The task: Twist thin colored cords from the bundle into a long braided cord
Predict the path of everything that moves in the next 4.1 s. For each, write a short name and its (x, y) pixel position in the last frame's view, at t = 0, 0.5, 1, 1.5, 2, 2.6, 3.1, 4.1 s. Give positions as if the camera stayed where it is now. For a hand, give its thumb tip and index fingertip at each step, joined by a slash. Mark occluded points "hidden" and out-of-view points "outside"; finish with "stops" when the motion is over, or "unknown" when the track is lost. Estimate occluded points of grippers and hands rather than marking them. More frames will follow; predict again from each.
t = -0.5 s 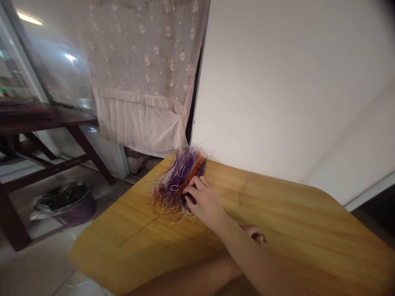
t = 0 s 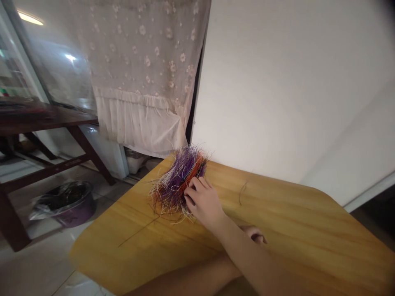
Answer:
thin purple cord: hidden hidden (263, 235) (248, 205) (241, 188) (242, 196) (244, 223) (245, 227)
thin brown cord: (241, 192) (241, 192) (241, 192) (241, 192) (241, 192) (245, 189) (250, 204) (252, 209)
left hand: (267, 237)/(267, 240) (267, 232)/(268, 240) (254, 213)/(264, 226) (251, 219)/(248, 227) (248, 220)/(251, 227) (236, 209)/(243, 209) (236, 204)/(236, 204) (245, 222)/(254, 215)

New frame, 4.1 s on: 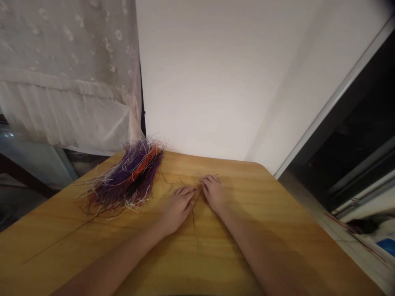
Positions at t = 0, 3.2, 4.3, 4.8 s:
thin purple cord: (194, 204) hidden hidden (202, 185)
right hand: (199, 182)/(199, 179) (213, 185)/(214, 179) unknown

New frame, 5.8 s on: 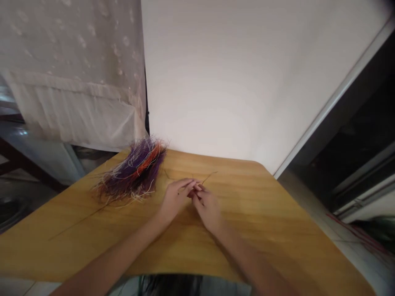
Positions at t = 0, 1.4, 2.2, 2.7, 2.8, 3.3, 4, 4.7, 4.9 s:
thin purple cord: (188, 189) hidden (203, 219) (203, 218) (203, 218) (200, 213) (201, 215) (202, 211) (201, 212)
left hand: (195, 182)/(199, 184) (194, 211)/(200, 221) (197, 210)/(203, 216) (198, 211)/(203, 216) (197, 209)/(202, 217) (198, 209)/(203, 220) (200, 215)/(198, 231) (198, 208)/(193, 211) (197, 207)/(195, 213)

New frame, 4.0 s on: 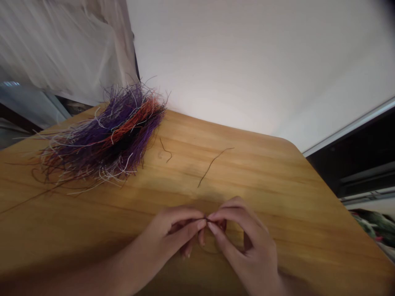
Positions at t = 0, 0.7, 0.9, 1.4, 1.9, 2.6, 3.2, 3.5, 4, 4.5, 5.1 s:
thin purple cord: (208, 222) (211, 216) (210, 216) (209, 231) (207, 223) (206, 227) (208, 231) (208, 232) (208, 229) (208, 228) (114, 279)
left hand: (207, 220)/(201, 245) (204, 210)/(195, 210) (203, 208)/(199, 214) (210, 225)/(206, 235) (208, 216)/(204, 228) (211, 222)/(208, 235) (209, 228)/(208, 240) (210, 232)/(209, 243) (211, 228)/(208, 238) (211, 227)/(202, 237) (212, 231)/(208, 244)
right hand: (213, 224)/(210, 224) (217, 217)/(216, 222) (216, 217)/(215, 222) (211, 222)/(212, 225) (213, 225)/(208, 224) (215, 229)/(209, 233) (212, 231)/(212, 232) (212, 232)/(213, 237) (214, 221)/(209, 219) (217, 223)/(205, 221) (219, 229)/(213, 233)

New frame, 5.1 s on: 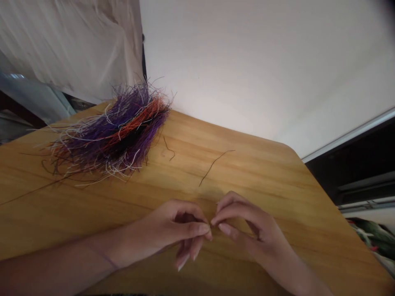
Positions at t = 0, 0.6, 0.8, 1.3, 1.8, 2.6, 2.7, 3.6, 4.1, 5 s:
thin purple cord: (120, 266) (126, 263) (125, 262) (119, 281) (130, 270) (135, 243) (132, 247) (134, 245) (132, 249) (121, 262)
left hand: (213, 227)/(209, 240) (214, 253)/(211, 273) (215, 255)/(211, 276) outside (217, 240)/(206, 250) (212, 221)/(207, 233) (212, 220)/(207, 232) (214, 228)/(208, 240) (211, 228)/(208, 241) (211, 232)/(207, 244)
right hand: (220, 226)/(215, 229) (221, 253)/(215, 254) (221, 253)/(216, 254) outside (212, 242)/(222, 244) (218, 225)/(222, 227) (221, 225)/(219, 228) (222, 220)/(216, 222) (224, 227)/(219, 230) (222, 234)/(212, 235)

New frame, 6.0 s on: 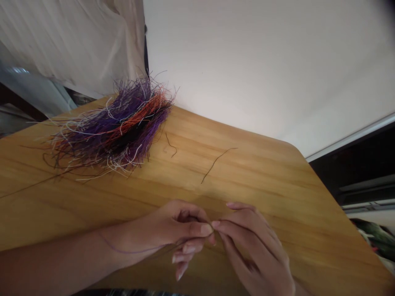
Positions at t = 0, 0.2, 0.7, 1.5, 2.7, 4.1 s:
thin purple cord: (128, 252) (122, 264) (135, 257) (138, 250) (152, 236) (172, 235)
left hand: (216, 229)/(210, 241) (218, 228)/(208, 239) (215, 218)/(205, 227) (214, 223)/(210, 236) (215, 224)/(211, 237) (213, 231)/(203, 244)
right hand: (227, 226)/(216, 229) (223, 225)/(214, 228) (221, 217)/(213, 221) (219, 220)/(215, 222) (225, 232)/(213, 225) (216, 228)/(222, 244)

